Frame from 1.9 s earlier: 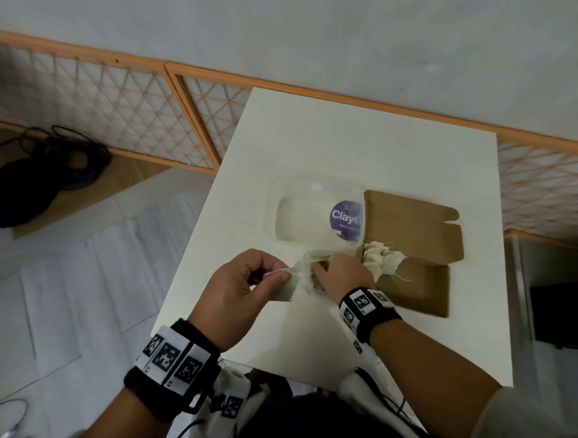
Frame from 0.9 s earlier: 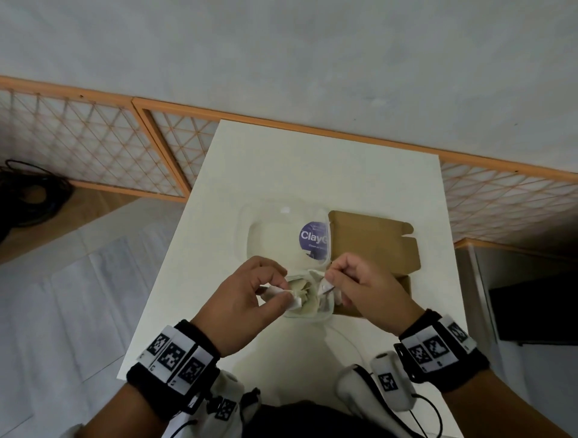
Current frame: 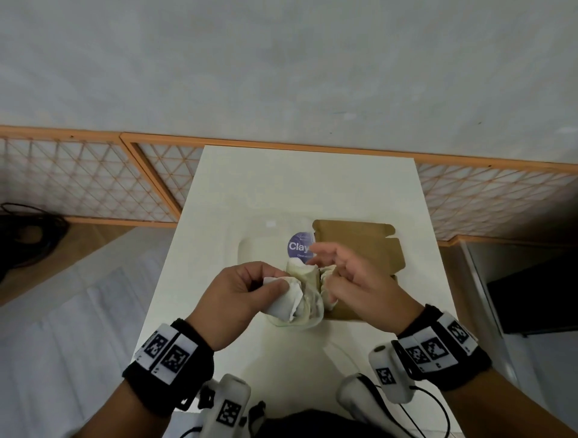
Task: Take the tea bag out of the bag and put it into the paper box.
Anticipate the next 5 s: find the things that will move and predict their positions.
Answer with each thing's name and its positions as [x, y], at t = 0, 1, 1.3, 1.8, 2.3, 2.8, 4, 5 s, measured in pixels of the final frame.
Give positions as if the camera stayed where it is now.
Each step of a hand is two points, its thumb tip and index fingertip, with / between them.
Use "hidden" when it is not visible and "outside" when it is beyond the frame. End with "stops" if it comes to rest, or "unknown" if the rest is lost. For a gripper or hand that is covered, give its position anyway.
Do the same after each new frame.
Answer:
white tea bag bunch: [284, 299] [316, 287] [326, 281] [349, 265] [335, 301] [328, 301] stops
small clear plastic bag of tea bags: [303, 309] [303, 309] [303, 309] [303, 309] [303, 309] [303, 309] [284, 298] [289, 307]
left hand: [282, 284]/[286, 287] [313, 272]/[314, 273] [326, 269]/[327, 265] [314, 266]/[315, 252] [274, 311]/[274, 306] [272, 311]/[271, 305] [277, 312]/[272, 303] [294, 272]/[287, 284]
right hand: [326, 281]/[310, 250] [330, 270]/[321, 282] [329, 284]/[323, 286] [360, 266]/[360, 270] [340, 304]/[347, 306] [332, 306]/[337, 305] [289, 304]/[288, 298] [306, 273]/[309, 278]

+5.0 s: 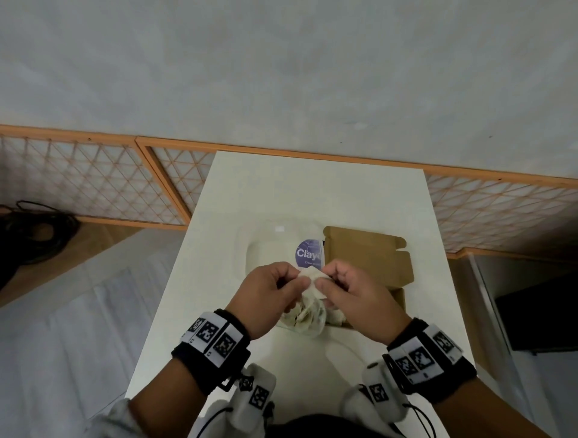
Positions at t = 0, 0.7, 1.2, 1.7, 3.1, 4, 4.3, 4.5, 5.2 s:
white tea bag bunch: [312, 279] [321, 274] [325, 268] [308, 293] [261, 308] [338, 299] [332, 299] [331, 296] [253, 313]
left hand: [305, 280]/[298, 291] [283, 245]/[294, 253] [285, 245]/[271, 215] [316, 302]/[319, 284] [261, 299]/[257, 305] [338, 286]/[329, 290] [331, 284]/[328, 285] [329, 283]/[323, 282] [250, 297]/[255, 302]
right hand: [317, 281]/[319, 286] [331, 276]/[321, 274] [334, 265]/[332, 245] [316, 275]/[303, 265] [318, 274]/[323, 290] [359, 256]/[355, 269] [347, 267]/[343, 281] [342, 267]/[338, 283] [306, 304]/[301, 312]

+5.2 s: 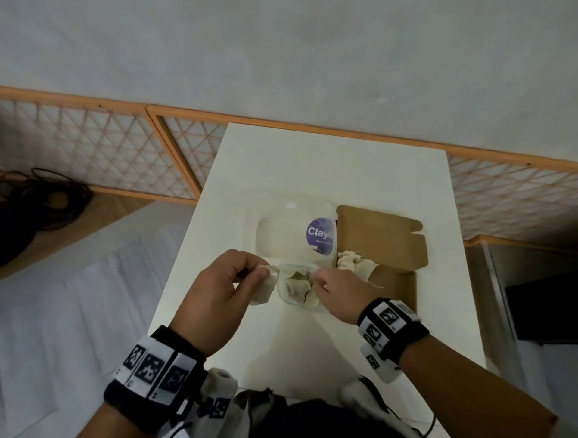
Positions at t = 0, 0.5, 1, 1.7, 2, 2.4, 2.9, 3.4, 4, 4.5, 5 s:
white tea bag bunch: [265, 286] [252, 287] [259, 267] [362, 257] [368, 268] [367, 273] [385, 261] [376, 266] [392, 250] [446, 265] [372, 277]
small clear plastic bag of tea bags: [299, 285] [296, 286] [313, 293] stops
left hand: [262, 270]/[266, 275] [258, 278]/[261, 284] [260, 262]/[263, 266] [348, 248]/[343, 254] [349, 266]/[346, 272] [352, 274]/[348, 279] [359, 250]/[362, 253] [350, 246]/[358, 242] [365, 238]/[359, 222] [308, 271]/[308, 266] [283, 283]/[284, 278]
right hand: [316, 281]/[310, 289] [295, 288]/[298, 282] [320, 266]/[322, 283] [371, 251]/[354, 264] [378, 240]/[359, 231] [354, 260]/[347, 246] [375, 239]/[369, 241] [371, 254]/[360, 247] [375, 251]/[376, 255] [433, 276]/[433, 277] [365, 283]/[377, 287]

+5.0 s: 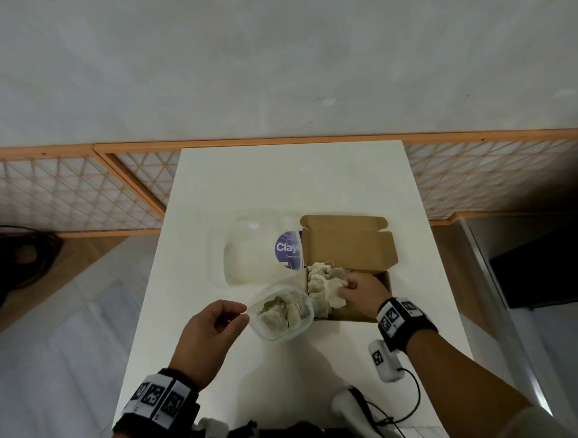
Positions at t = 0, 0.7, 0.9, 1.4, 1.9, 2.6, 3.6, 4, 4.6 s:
white tea bag bunch: [336, 292] [336, 283] [334, 279] stops
white tea bag bunch: hidden hidden hidden hidden hidden [281, 298] [279, 282] [266, 272] [259, 293]
left hand: [244, 317]/[244, 312] [240, 326]/[241, 323] [245, 327]/[246, 323] [257, 321]/[260, 314] [265, 320]/[263, 307] [253, 306]/[252, 297] [267, 273]/[261, 300] [252, 266]/[259, 281] [253, 275]/[260, 278]
right hand: [338, 293]/[350, 296] [340, 286]/[350, 280] [338, 301]/[344, 308] [308, 296]/[304, 295] [275, 313]/[277, 308] [295, 299]/[297, 300] [295, 265]/[288, 273] [289, 283]/[286, 286] [299, 253]/[293, 259]

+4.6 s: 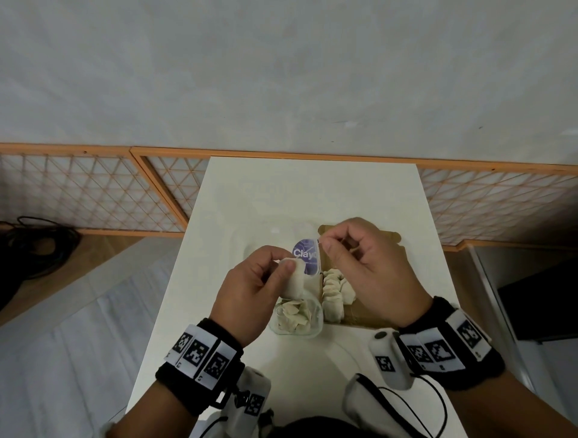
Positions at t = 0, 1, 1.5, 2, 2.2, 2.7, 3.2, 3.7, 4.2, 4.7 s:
white tea bag bunch: [293, 277] [276, 273] [249, 290] [260, 289] [263, 296] [295, 293] [305, 289] [304, 281] [307, 277] [309, 277]
left hand: [289, 262]/[294, 265] [270, 268]/[267, 268] [244, 282]/[241, 285] [257, 280]/[261, 276] [260, 287]/[265, 286] [292, 283]/[296, 283] [299, 283]/[304, 283] [299, 281]/[308, 279] [302, 272]/[305, 270] [303, 265]/[301, 244]
right hand: [331, 244]/[326, 249] [292, 296]/[289, 296] [297, 305]/[298, 304] [303, 300]/[310, 308] [310, 299]/[315, 303] [331, 276]/[334, 282] [329, 265]/[329, 276] [316, 273]/[315, 278] [321, 266]/[319, 279] [319, 268]/[312, 275]

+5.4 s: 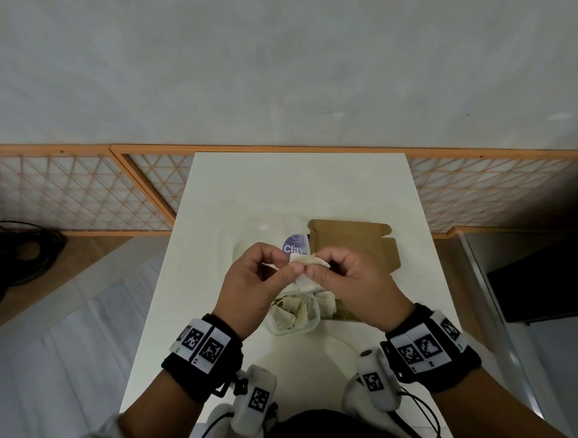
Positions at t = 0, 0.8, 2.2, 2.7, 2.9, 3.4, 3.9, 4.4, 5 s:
white tea bag bunch: [307, 273] [366, 319] [341, 276] [340, 273] [343, 269] [331, 266] [336, 242] [338, 249] [375, 263]
small clear plastic bag of tea bags: [292, 312] [291, 305] [323, 325] stops
left hand: [299, 265]/[285, 266] [288, 298]/[288, 307] [332, 265]/[334, 280] [331, 252]/[339, 268] [333, 249]/[342, 262] [321, 189]/[323, 202] [309, 232]/[309, 237] [347, 246]/[346, 233] [370, 257]/[370, 252]
right hand: [309, 268]/[309, 275] [368, 321]/[374, 329] [343, 263]/[335, 272] [357, 256]/[335, 268] [345, 261]/[339, 271] [338, 256]/[342, 276] [353, 240]/[350, 255] [346, 247]/[337, 257] [367, 266]/[372, 280]

